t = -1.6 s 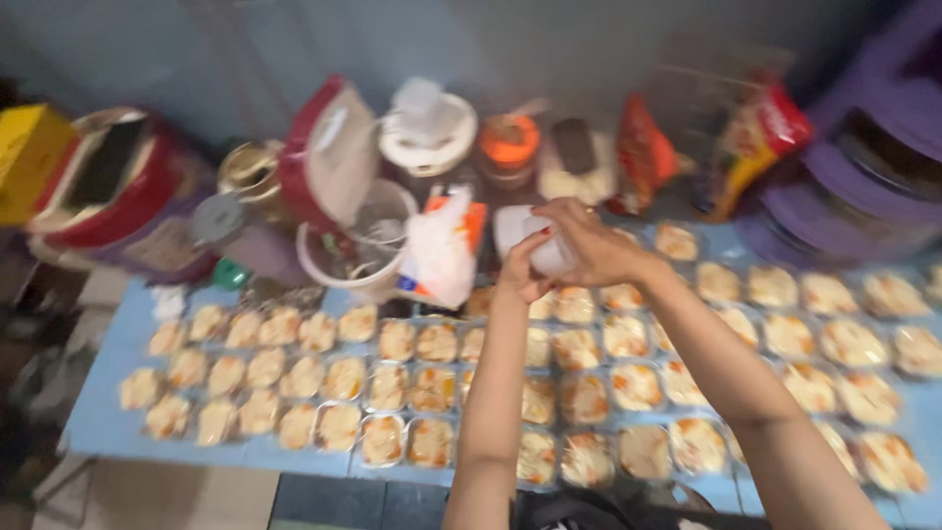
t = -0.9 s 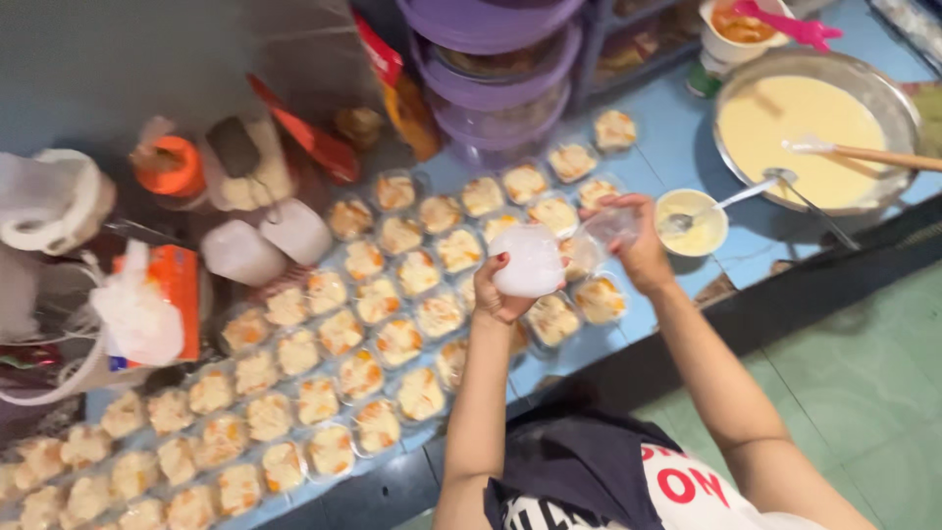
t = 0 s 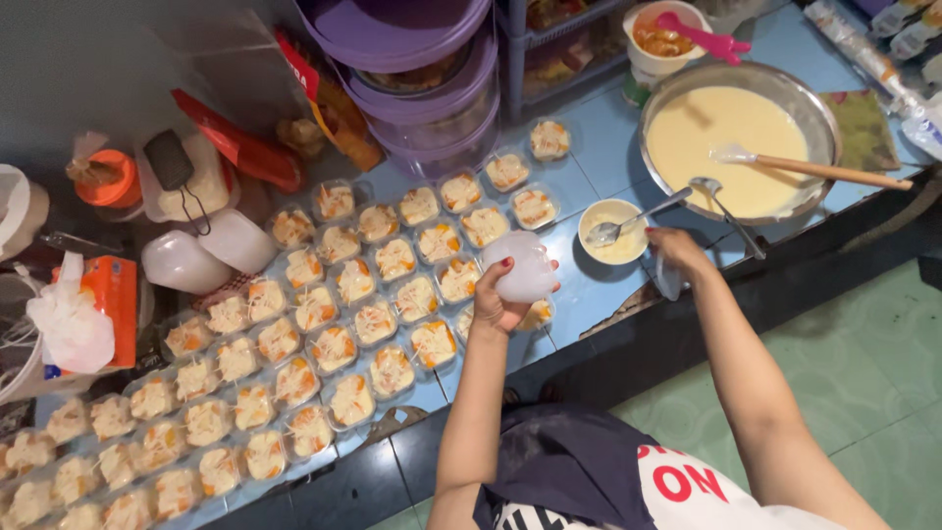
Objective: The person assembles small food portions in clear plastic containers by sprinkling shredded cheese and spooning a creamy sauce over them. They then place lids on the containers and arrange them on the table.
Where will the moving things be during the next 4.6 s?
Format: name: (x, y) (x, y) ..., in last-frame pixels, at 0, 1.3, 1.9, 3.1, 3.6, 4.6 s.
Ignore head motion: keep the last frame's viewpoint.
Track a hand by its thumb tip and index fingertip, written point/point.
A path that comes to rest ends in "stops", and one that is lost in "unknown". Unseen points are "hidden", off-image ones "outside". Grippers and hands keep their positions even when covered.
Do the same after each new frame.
stack of clear plastic lids: (518, 266) (673, 216) (665, 216) (647, 269) (654, 253) (620, 287)
large metal bowl of sauce: (739, 144) (800, 114) (852, 112) (842, 134) stops
wooden-handled spatula: (810, 168) (875, 57) outside outside stops
metal ladle: (727, 213) (870, 140) (931, 141) (892, 166) stops
small cream bowl: (612, 231) (612, 231) (612, 231) (708, 108) (728, 79) (721, 86)
metal spoon: (636, 219) (636, 219) (636, 219) (724, 124) (737, 99) (724, 99)
clear plastic lid: (667, 272) (868, 206) (857, 226) (693, 170) (701, 139) (642, 238)
left hand: (508, 262)/(526, 237) (627, 225)/(640, 206) (620, 224)/(617, 199) (652, 269)/(601, 251) (657, 266)/(603, 240) (627, 252)/(629, 252)
right hand: (647, 229)/(645, 240) (886, 143)/(875, 146) (926, 164)/(896, 170) (709, 118)/(707, 105) (725, 73)/(713, 81) (674, 167)/(635, 181)

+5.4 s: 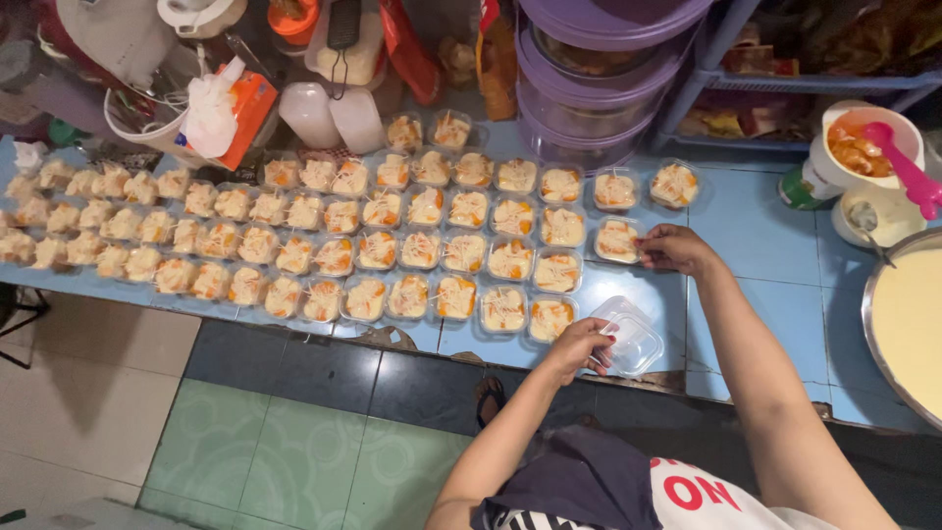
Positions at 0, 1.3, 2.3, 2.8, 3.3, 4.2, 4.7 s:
clear container of cheese-topped food: (618, 240) (674, 312) (674, 312) (683, 310) (682, 301) (670, 286) (669, 279)
clear plastic lid: (615, 327) (566, 326) (726, 307) (706, 302) (682, 298) (670, 285) (669, 278)
left hand: (610, 340)/(613, 331) (557, 316)/(558, 308) (671, 286)/(661, 266) (666, 338)/(666, 266) (659, 319)/(666, 282) (659, 289)/(660, 287) (663, 285)/(657, 276)
right hand: (639, 242)/(643, 239) (707, 321)/(688, 301) (714, 336)/(737, 264) (713, 331)/(718, 259) (678, 337)/(685, 271) (659, 313)/(674, 254) (673, 308)/(676, 253)

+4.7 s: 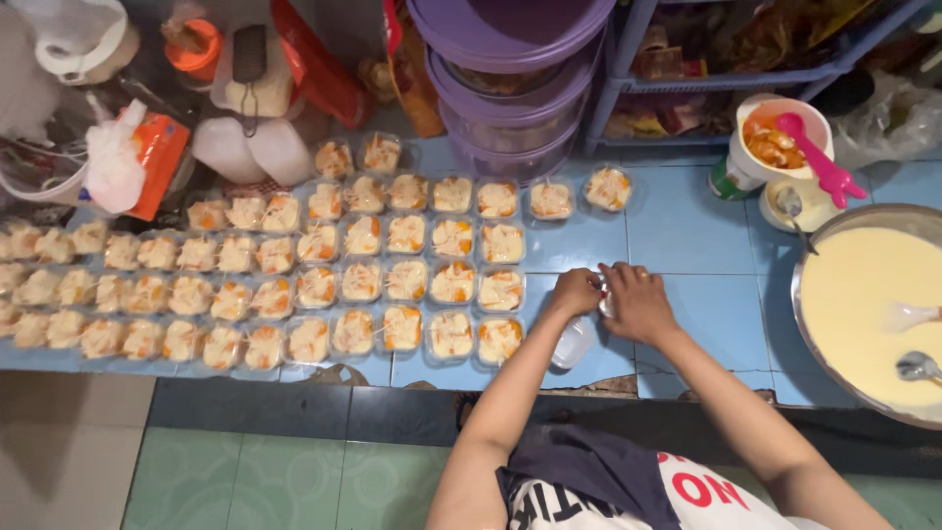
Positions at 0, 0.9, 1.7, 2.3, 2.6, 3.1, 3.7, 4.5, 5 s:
stack of clear plastic lids: (573, 343) (573, 343) (563, 342) (562, 377) stops
clear container of cheese-topped food: (605, 294) (685, 240) stops
clear container of cheese-topped food: (551, 200) (575, 251) (604, 317) (605, 319) (603, 320) (602, 318) (598, 322) (607, 320) (606, 324)
clear plastic lid: (605, 293) (685, 238) stops
left hand: (603, 298)/(598, 290) (587, 369)/(563, 315) (583, 359)/(537, 302) (565, 330)/(549, 299) (558, 330)/(542, 301) (551, 332)/(536, 303) (527, 318)/(546, 307) (531, 321)/(543, 312) (529, 306)/(556, 301)
right hand: (610, 324)/(605, 270) (575, 276)/(583, 209) (642, 315)/(621, 289) (620, 350)/(622, 340) (615, 315)/(612, 307) (606, 296)/(606, 287) (625, 316)/(623, 307) (598, 302)/(604, 291) (628, 312)/(631, 308)

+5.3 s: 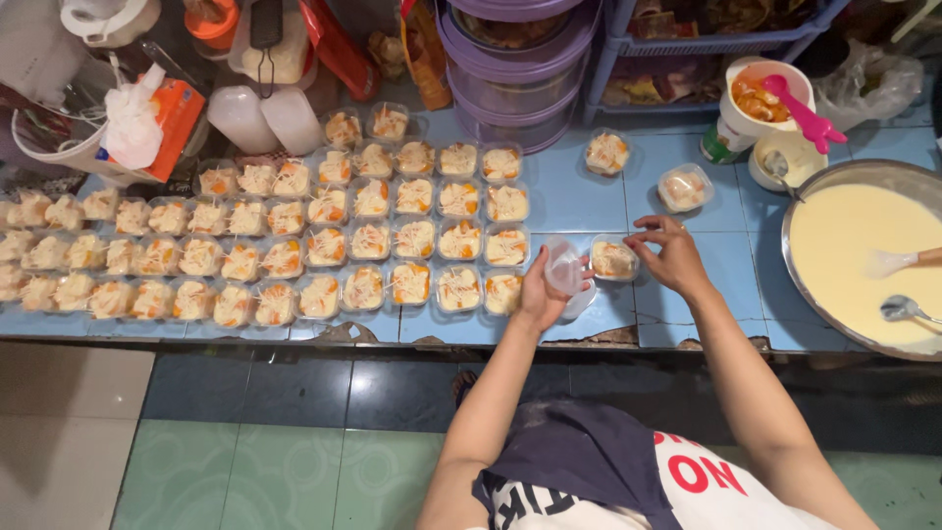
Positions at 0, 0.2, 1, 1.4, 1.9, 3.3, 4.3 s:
stack of clear plastic lids: (578, 297) (578, 297) (576, 281) (580, 285) (580, 276) (571, 286) (571, 286)
clear container of cheese-topped food: (614, 261) (614, 261) (613, 257) (608, 257) (607, 250) (646, 218) (646, 218)
clear plastic lid: (564, 268) (577, 265) (616, 254) (608, 255) (607, 249) (646, 216) (646, 216)
clear plastic lid: hidden hidden hidden hidden hidden (589, 199) (595, 146)
clear plastic lid: hidden hidden hidden hidden hidden (581, 213) (570, 252)
left hand: (543, 249)/(568, 245) (578, 262)/(572, 241) (590, 296)/(559, 248) (589, 300)/(564, 251) (588, 293)/(568, 247) (569, 193)/(591, 191) (548, 239)/(566, 223)
right hand: (632, 247)/(626, 238) (607, 285)/(608, 224) (624, 280)/(634, 235) (611, 287)/(596, 236) (597, 265)/(592, 231) (585, 230)/(587, 169) (595, 172)/(594, 118)

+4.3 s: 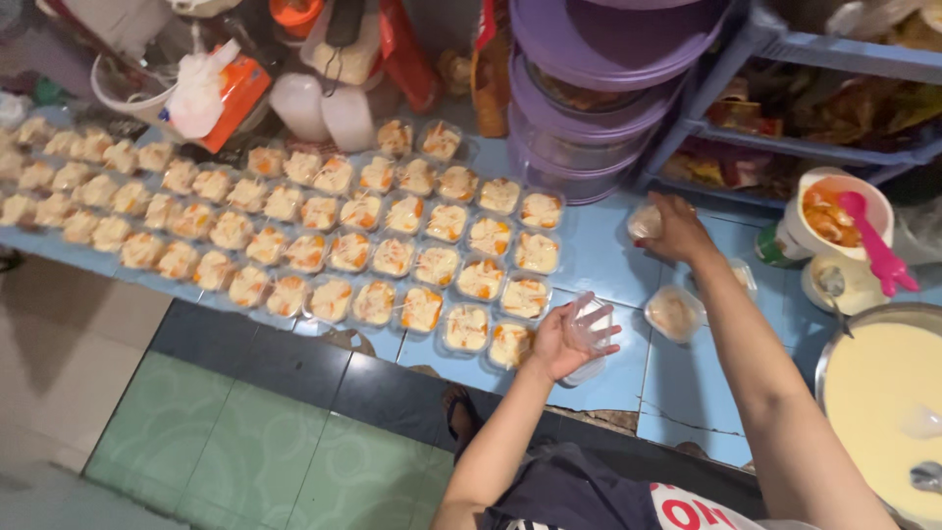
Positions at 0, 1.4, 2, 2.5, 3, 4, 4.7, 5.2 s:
clear container of cheese-topped food: (646, 224) (628, 211) (623, 205) (623, 205) (623, 205) (599, 211) (601, 219) (601, 219)
clear container of cheese-topped food: (540, 211) (540, 211) (540, 211) (569, 210) (694, 237) stops
clear plastic lid: (646, 221) (628, 208) (623, 203) (623, 203) (623, 203) (598, 209) (602, 218) (602, 218)
clear plastic lid: (589, 325) (538, 321) (505, 300) (504, 297) (553, 298) (544, 277) (590, 268) (663, 314)
left hand: (570, 306)/(593, 295) (526, 295)/(556, 293) (486, 280)/(519, 278) (482, 272)/(517, 270) (534, 274)/(568, 273) (523, 261)/(548, 252) (604, 255)/(611, 248) (650, 306)/(652, 299)
right hand: (639, 247)/(653, 192) (606, 204)/(631, 196) (575, 213)/(578, 219) (587, 223)/(594, 227) (716, 250)/(727, 255) (589, 205)/(606, 182) (674, 315)/(703, 251) (646, 345)/(677, 285)

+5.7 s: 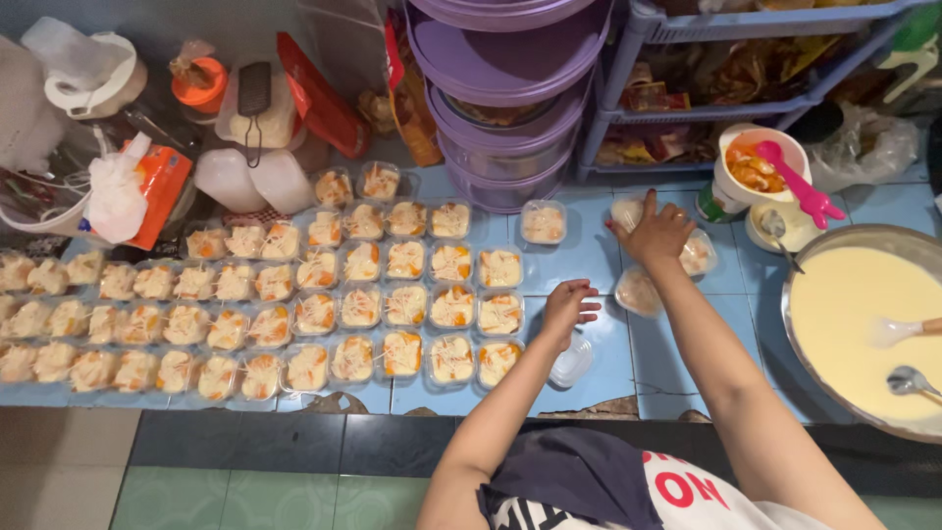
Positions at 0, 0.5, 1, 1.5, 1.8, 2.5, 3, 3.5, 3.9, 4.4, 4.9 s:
stack of clear plastic lids: (571, 361) (571, 361) (571, 361) (571, 361) (571, 361) (571, 361) (571, 361) (553, 352) (582, 343) stops
clear container of cheese-topped food: (639, 291) (639, 291) (639, 291) (649, 285) (645, 293) (608, 261) (591, 220) (588, 222) (588, 222) (593, 216) (538, 210)
clear container of cheese-topped food: (630, 216) (625, 207) (625, 214) (650, 200) (647, 208) (654, 200) stops
clear plastic lid: (639, 290) (639, 290) (639, 290) (648, 284) (643, 293) (606, 260) (591, 218) (587, 220) (587, 220) (593, 215) (538, 208)
clear plastic lid: (630, 215) (625, 206) (625, 212) (650, 198) (647, 207) (654, 199) stops
clear plastic lid: hidden hidden hidden hidden hidden hidden hidden hidden (587, 323) (616, 319) (602, 317)
left hand: (585, 288)/(587, 283) (582, 287)/(585, 281) (578, 277)/(580, 271) (632, 293)/(618, 275) (627, 289)/(615, 275) (596, 268)/(582, 263) (586, 247)/(569, 231) (513, 262)/(500, 242) (578, 249)/(564, 198) (586, 245)/(592, 189) (528, 240)/(537, 182)
right hand: (610, 226)/(655, 189) (602, 210)/(631, 181) (601, 204)/(618, 188) (665, 251)/(704, 225) (632, 209)/(645, 182) (623, 196)/(643, 171) (666, 252)/(711, 223) (549, 376)/(555, 322) (576, 342)/(594, 290) (602, 334)/(627, 288) (587, 336)/(609, 289)

